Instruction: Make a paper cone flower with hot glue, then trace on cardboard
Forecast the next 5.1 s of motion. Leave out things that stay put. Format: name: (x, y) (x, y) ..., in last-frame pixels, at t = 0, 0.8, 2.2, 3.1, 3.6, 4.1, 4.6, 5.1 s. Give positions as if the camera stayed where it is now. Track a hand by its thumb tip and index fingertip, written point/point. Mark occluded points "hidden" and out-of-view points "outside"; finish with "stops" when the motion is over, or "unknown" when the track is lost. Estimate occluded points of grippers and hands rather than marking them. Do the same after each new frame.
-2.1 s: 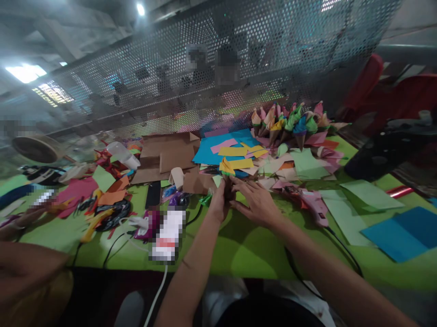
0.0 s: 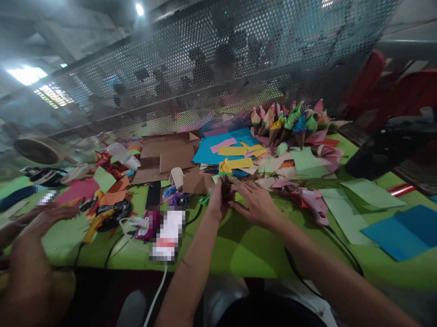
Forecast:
yellow paper cone flower: (225, 176) (224, 176) (209, 172) (187, 175) (214, 186) (210, 183) (214, 181) (217, 181)
left hand: (222, 175)/(229, 178) (221, 174)/(228, 179) (204, 169)/(216, 177) (199, 177)/(199, 179) (214, 202)/(203, 196) (219, 190)/(217, 186) (223, 187)/(220, 184) (224, 189)/(222, 185)
right hand: (230, 202)/(230, 194) (231, 201)/(230, 193) (242, 190)/(238, 189) (234, 201)/(229, 199) (225, 195)/(220, 194) (227, 186)/(227, 184) (230, 185)/(227, 185) (232, 190)/(230, 190)

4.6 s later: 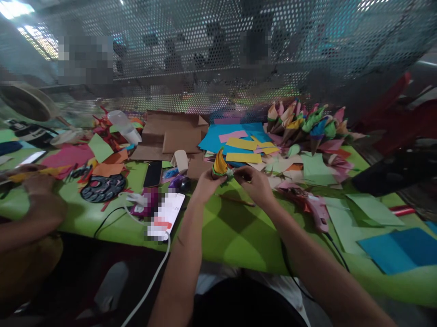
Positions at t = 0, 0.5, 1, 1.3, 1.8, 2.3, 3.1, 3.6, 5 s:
yellow paper cone flower: (220, 170) (223, 171) (224, 172) (223, 171) (222, 170) (225, 172) (223, 170) (217, 167) (231, 164)
right hand: (236, 176)/(233, 176) (236, 182)/(234, 182) (237, 184)/(233, 183) (236, 181)/(234, 180) (233, 178)/(236, 178) (232, 179)/(235, 179) (237, 175)/(243, 174) (238, 170)/(241, 174) (238, 172)/(238, 170)

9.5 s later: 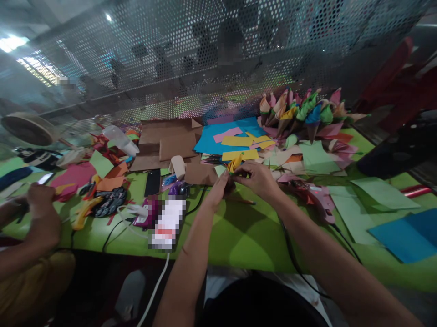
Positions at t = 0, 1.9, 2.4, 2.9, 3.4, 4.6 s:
left hand: (228, 170)/(235, 174) (227, 169)/(231, 178) (228, 172)/(229, 169) (232, 172)/(233, 170) (236, 175)/(236, 175) (229, 171)/(229, 171)
right hand: (234, 175)/(234, 177) (234, 171)/(235, 176) (231, 169)/(235, 174) (232, 169)/(238, 175) (234, 168)/(240, 174) (243, 162)/(244, 164)

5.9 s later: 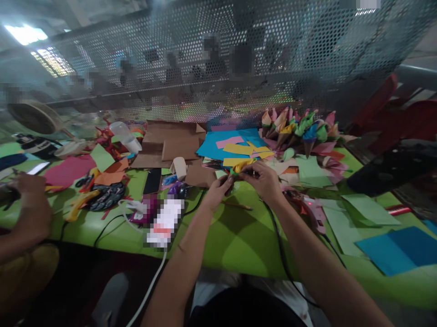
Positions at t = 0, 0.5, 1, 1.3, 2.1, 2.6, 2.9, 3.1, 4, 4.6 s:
yellow paper cone flower: (236, 171) (236, 171) (235, 171) (234, 169) (224, 168) (228, 171) (230, 171) (234, 167) (228, 173) (224, 170)
left hand: (236, 178)/(235, 182) (236, 177)/(237, 182) (234, 177)/(237, 183) (233, 177)/(235, 182) (230, 177)/(226, 172) (232, 181)/(225, 173) (231, 184)/(226, 174) (241, 186)/(230, 172) (226, 177)/(233, 179) (230, 175)/(229, 173)
right hand: (238, 171)/(240, 174) (238, 171)/(240, 174) (237, 173)/(238, 173) (240, 171)/(237, 171) (230, 179)/(231, 177) (226, 183)/(226, 175) (229, 180)/(229, 177) (232, 178)/(232, 176) (229, 188)/(227, 185) (233, 178)/(237, 179)

